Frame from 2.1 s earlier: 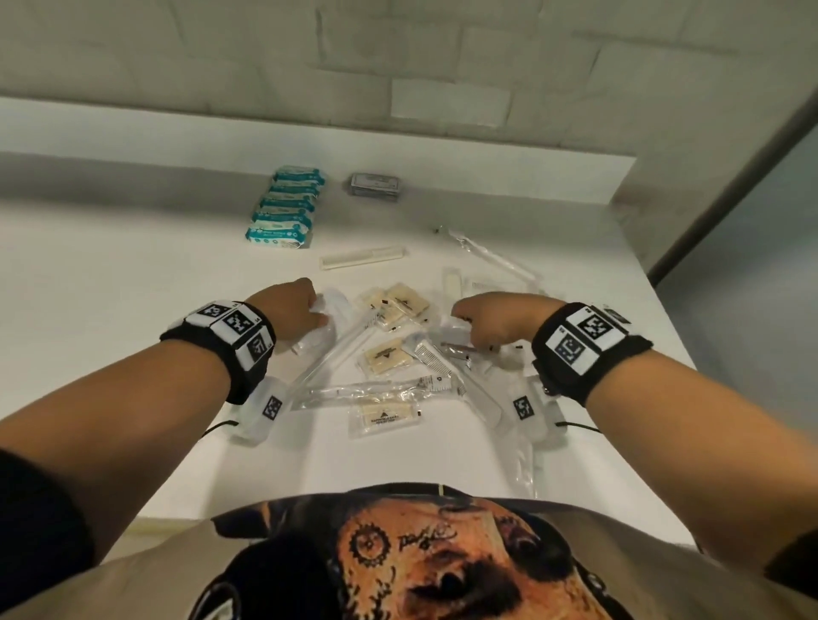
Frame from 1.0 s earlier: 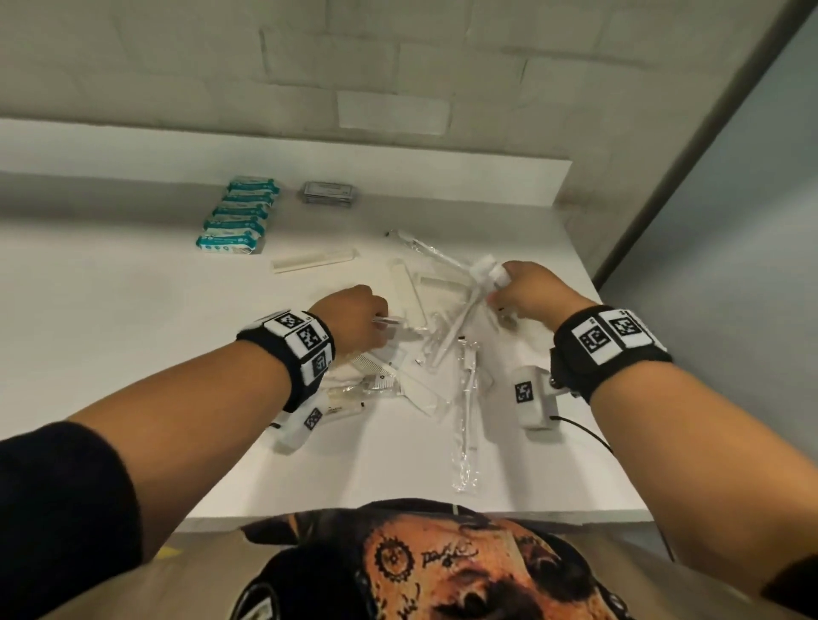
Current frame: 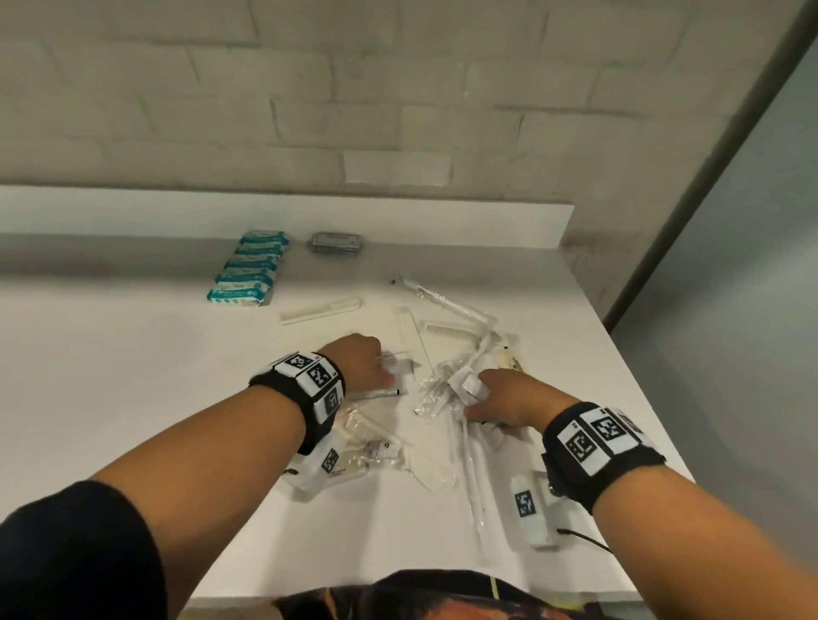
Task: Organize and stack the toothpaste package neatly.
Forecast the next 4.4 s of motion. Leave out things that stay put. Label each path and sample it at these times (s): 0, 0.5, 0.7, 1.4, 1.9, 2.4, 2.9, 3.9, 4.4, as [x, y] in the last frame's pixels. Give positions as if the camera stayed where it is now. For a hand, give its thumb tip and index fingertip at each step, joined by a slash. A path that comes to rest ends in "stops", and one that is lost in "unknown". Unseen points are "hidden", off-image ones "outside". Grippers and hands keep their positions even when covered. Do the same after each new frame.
bunch of white toothpaste sachets: [469, 385] [457, 334] [396, 297] [199, 290] [164, 275] [214, 269] [245, 277] [273, 274] [268, 261]
left hand: [391, 373]/[375, 366] [390, 344]/[373, 344] [361, 283]/[378, 293] [207, 291]/[225, 277] [176, 282]/[193, 263] [231, 279]/[233, 253] [259, 283]/[277, 263] [272, 272]/[279, 258] [252, 260]/[277, 266]
right hand: [464, 411]/[474, 404] [442, 358]/[454, 343] [374, 316]/[387, 298] [218, 301]/[227, 296] [214, 305]/[200, 283] [267, 222]/[287, 226] [324, 270]/[320, 256] [282, 286]/[290, 241] [293, 266]/[280, 238]

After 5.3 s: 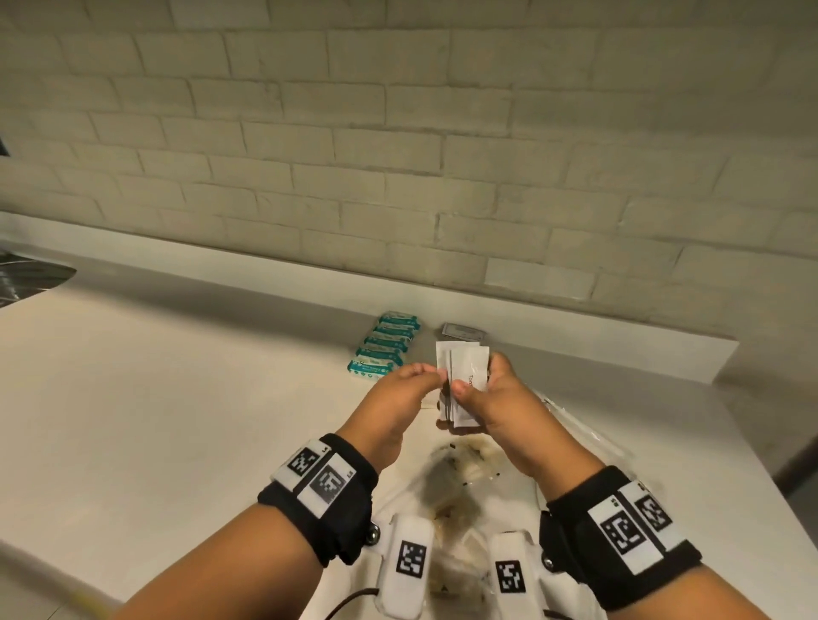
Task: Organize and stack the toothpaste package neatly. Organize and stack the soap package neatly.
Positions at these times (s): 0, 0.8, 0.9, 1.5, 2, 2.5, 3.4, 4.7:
bunch of white toothpaste sachets: [463, 381] [435, 410] [437, 406] [453, 359] [462, 347] [461, 350] [459, 358] [459, 358]
bunch of wrapped beige soaps: [468, 458] [468, 458] [468, 458] [468, 458] [468, 458] [468, 458] [469, 462] [459, 553]
left hand: [448, 366]/[451, 377] [456, 396]/[472, 390] [455, 382]/[472, 384] [467, 342]/[467, 348] [448, 352]/[452, 351] [452, 365]/[453, 350] [469, 470]/[468, 442] [459, 591]/[467, 543]
right hand: [451, 384]/[457, 354] [423, 444]/[406, 333] [422, 451]/[406, 334] [461, 370]/[459, 373] [452, 348]/[467, 366] [471, 380]/[469, 368] [471, 458]/[483, 433] [626, 500]/[643, 499]

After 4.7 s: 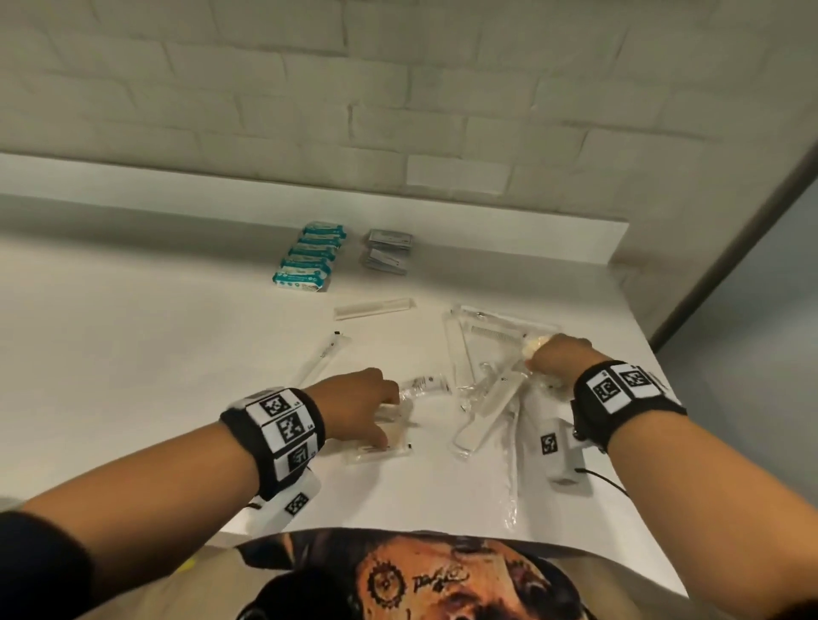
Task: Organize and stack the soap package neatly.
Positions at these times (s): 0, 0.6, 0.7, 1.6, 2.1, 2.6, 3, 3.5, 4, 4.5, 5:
bunch of wrapped beige soaps: [391, 419] [396, 433] [402, 417] [347, 289] [326, 257] [322, 252] [330, 260] [302, 270] [290, 295] [311, 289] [299, 313]
left hand: [388, 442]/[395, 408] [394, 462]/[384, 423] [399, 442]/[390, 419] [364, 268]/[376, 263] [335, 266]/[339, 248] [326, 258]/[328, 240] [335, 268]/[335, 247] [305, 256]/[322, 246] [297, 273]/[311, 273] [322, 302]/[317, 282] [324, 320]/[321, 306]
right hand: [528, 358]/[543, 357] [519, 390]/[554, 361] [525, 386]/[543, 368] [412, 267]/[408, 256] [361, 270]/[370, 276] [346, 258]/[352, 259] [357, 249]/[358, 247] [374, 322]/[379, 325] [338, 308]/[345, 319] [341, 303]/[353, 305] [373, 305]/[378, 309]

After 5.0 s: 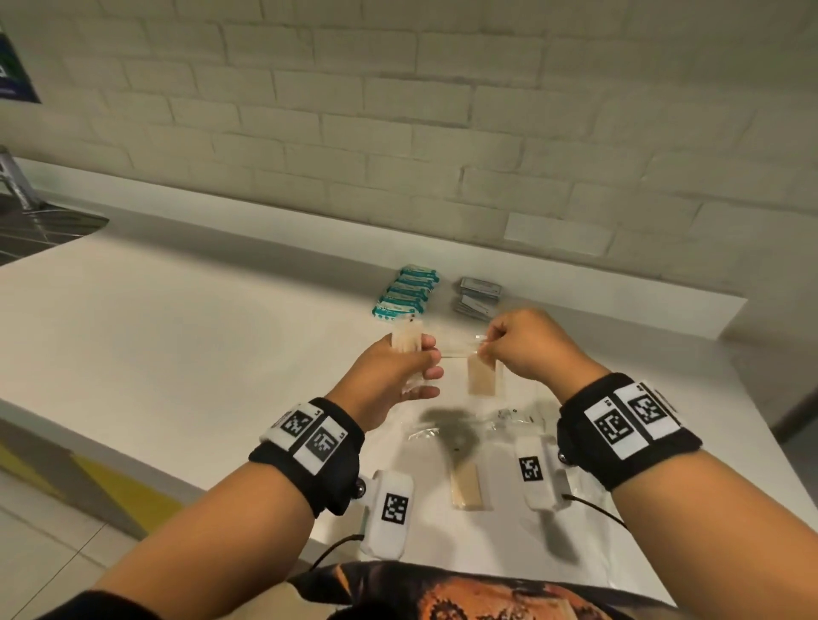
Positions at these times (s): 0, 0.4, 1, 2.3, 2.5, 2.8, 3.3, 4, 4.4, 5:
bunch of wrapped beige soaps: [408, 345] [393, 347] [407, 337] [383, 357] [395, 358] [407, 326] [418, 333] [424, 347] [390, 355] [459, 468]
left hand: [438, 355]/[435, 342] [407, 346]/[414, 334] [418, 347]/[413, 336] [396, 354]/[406, 345] [397, 324]/[424, 334] [413, 343]/[416, 327] [427, 339]/[422, 317] [436, 341]/[433, 328] [369, 305]/[426, 334] [413, 348]/[430, 337]
right hand: [480, 347]/[486, 352] [460, 431]/[467, 425] [436, 355]/[448, 362] [444, 395]/[454, 395] [400, 359]/[416, 359] [445, 336]/[443, 342] [453, 320]/[449, 323] [444, 339]/[449, 339] [466, 396]/[466, 401] [411, 352]/[425, 359]

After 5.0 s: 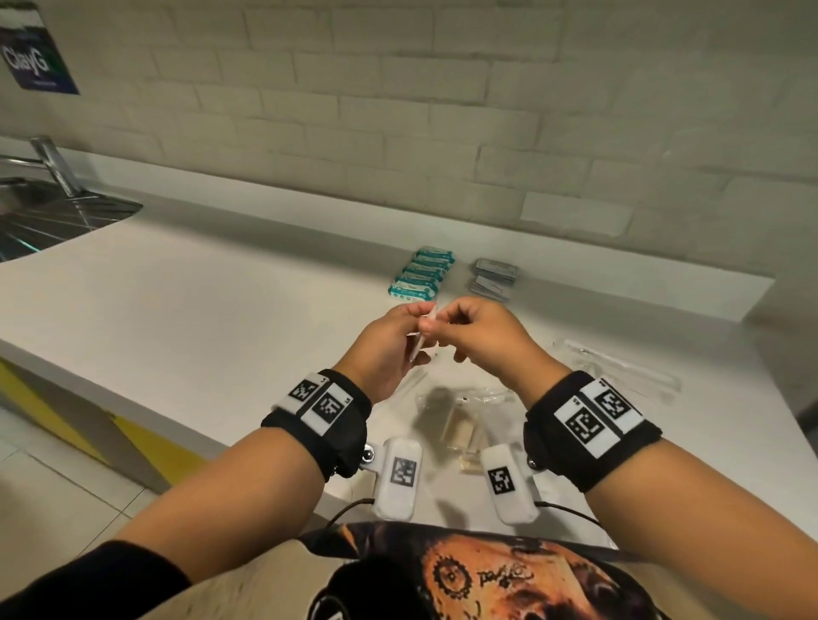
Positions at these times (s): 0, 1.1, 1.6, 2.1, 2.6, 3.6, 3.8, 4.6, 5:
bunch of wrapped beige soaps: [463, 432] [463, 432] [463, 432] [469, 432] [483, 441] [472, 437] [463, 409] [477, 435] [475, 436]
left hand: [423, 318]/[440, 309] [437, 327]/[438, 313] [442, 350]/[447, 344] [450, 424]/[451, 427] [476, 440]/[475, 447] [468, 439]/[472, 443] [467, 429]/[439, 399] [459, 454]/[467, 391] [475, 447]/[470, 393]
right hand: [421, 321]/[434, 329] [453, 318]/[455, 309] [504, 320]/[509, 323] [470, 396]/[486, 395] [476, 439]/[487, 449] [480, 446]/[476, 437] [475, 423]/[468, 393] [494, 463]/[481, 430] [485, 457]/[480, 437]

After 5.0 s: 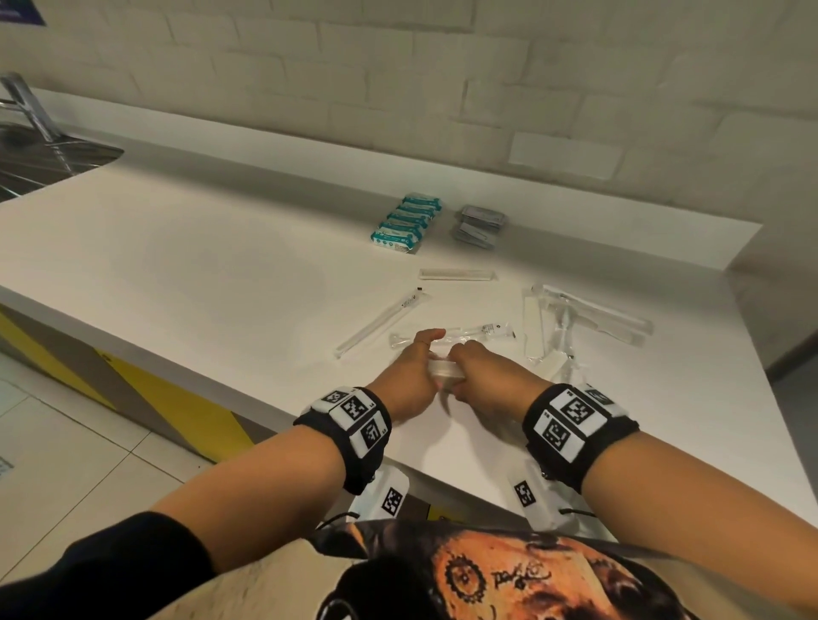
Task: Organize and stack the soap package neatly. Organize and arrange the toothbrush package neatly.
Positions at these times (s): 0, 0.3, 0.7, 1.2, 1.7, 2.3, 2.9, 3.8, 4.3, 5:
bunch of wrapped beige soaps: [445, 371] [447, 351] [469, 294] [494, 253] [463, 251] stops
toothbrush in clear wrapper: [380, 322] [380, 322] [380, 322] [380, 322] [380, 322] [380, 322] [391, 315] [546, 346] [564, 347] [530, 303]
toothbrush in clear wrapper: [454, 335] [454, 335] [454, 335] [454, 335] [454, 335] [454, 335] [463, 316] [600, 376] [600, 275] [607, 277]
left hand: [444, 380]/[442, 331] [447, 360]/[446, 312] [459, 294]/[461, 245] [455, 285]/[463, 292] [457, 251]/[454, 252] [446, 238]/[440, 251] [392, 322]/[385, 318] [517, 339]/[523, 354] [579, 351]/[548, 335] [539, 299]/[532, 296]
right hand: [452, 389]/[449, 371] [443, 357]/[448, 352] [470, 295]/[472, 286] [496, 248]/[498, 250] [461, 250]/[461, 248] [473, 248]/[478, 254] [500, 320]/[493, 315] [613, 411]/[614, 416] [618, 296]/[611, 296] [614, 317]/[602, 300]

